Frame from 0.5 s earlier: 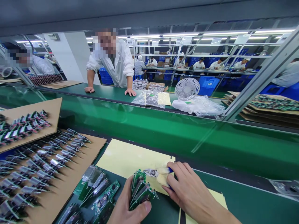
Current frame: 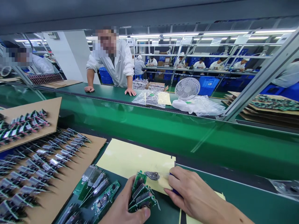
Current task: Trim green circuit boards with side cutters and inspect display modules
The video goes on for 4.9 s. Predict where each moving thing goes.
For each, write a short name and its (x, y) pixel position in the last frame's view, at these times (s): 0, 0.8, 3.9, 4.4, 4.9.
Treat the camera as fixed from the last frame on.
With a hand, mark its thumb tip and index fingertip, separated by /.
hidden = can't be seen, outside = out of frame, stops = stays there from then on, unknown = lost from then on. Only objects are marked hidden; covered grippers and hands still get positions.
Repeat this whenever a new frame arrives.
side cutters with blue and cream handles: (163, 178) (169, 172) (162, 181) (161, 186) (166, 166)
left hand: (150, 197)/(146, 172) (148, 203)/(136, 168) unknown
right hand: (168, 187)/(173, 192) (175, 177)/(178, 178) (173, 185)/(175, 191) (169, 187)/(171, 196) (170, 171)/(173, 174)

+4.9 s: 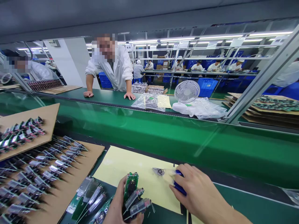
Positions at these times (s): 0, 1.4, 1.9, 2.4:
side cutters with blue and cream handles: (168, 175) (162, 190) (162, 192) (168, 185)
right hand: (173, 181)/(177, 185) (172, 195)/(175, 204) (173, 197)/(171, 204) (167, 192)/(177, 210)

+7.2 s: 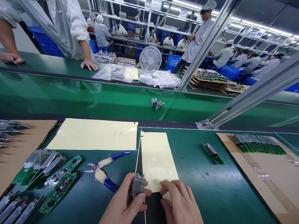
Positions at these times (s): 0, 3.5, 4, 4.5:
green circuit board with display module: (138, 189) (135, 180) (137, 182) (140, 182)
left hand: (148, 183)/(147, 180) (139, 178)/(136, 163) (139, 182)/(137, 165) (137, 189)/(138, 166)
right hand: (173, 197)/(159, 184) (137, 181)/(141, 183) (139, 186)/(142, 184) (143, 181)/(147, 181)

